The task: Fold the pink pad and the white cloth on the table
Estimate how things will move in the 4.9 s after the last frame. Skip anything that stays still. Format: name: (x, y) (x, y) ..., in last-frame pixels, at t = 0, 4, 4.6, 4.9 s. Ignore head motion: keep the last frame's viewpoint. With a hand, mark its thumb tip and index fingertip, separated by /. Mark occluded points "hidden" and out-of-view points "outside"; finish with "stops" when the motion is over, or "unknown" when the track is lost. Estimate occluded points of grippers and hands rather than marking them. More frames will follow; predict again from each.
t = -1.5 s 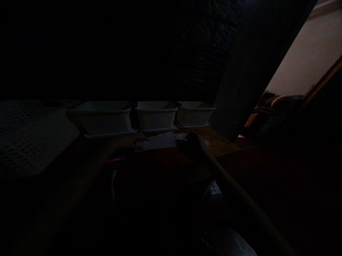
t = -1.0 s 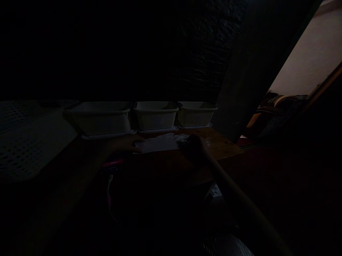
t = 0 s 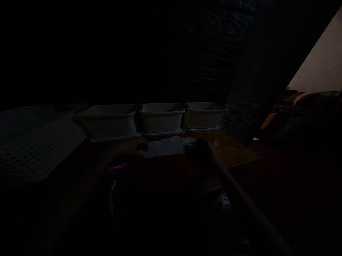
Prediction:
right hand: (189, 147)/(195, 149) (194, 147)/(192, 145) (166, 148)/(162, 140) (167, 149)/(164, 141)

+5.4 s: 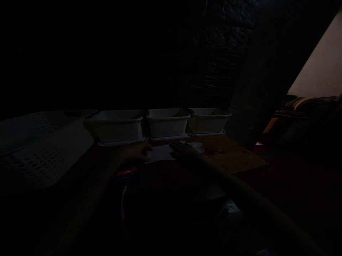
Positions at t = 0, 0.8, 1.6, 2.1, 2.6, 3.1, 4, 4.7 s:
left hand: (150, 159)/(153, 150) (149, 146)/(148, 148) (152, 145)/(149, 147) (149, 143)/(145, 148) (147, 145)/(146, 144) (152, 159)/(152, 156) (146, 161)/(148, 151) (146, 161)/(150, 149)

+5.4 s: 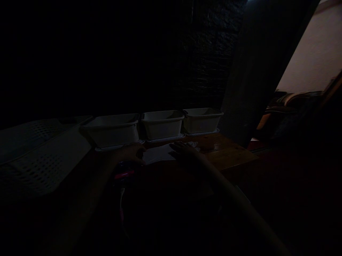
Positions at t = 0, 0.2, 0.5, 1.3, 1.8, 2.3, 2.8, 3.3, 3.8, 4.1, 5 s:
left hand: (144, 163)/(145, 151) (144, 163)/(146, 152) (149, 156)/(153, 149) (146, 160)/(149, 152) (146, 160)/(149, 152) (147, 160)/(150, 152) (147, 161)/(150, 152) (145, 162)/(149, 152) (145, 162)/(149, 152) (146, 159)/(149, 152) (145, 162)/(149, 152)

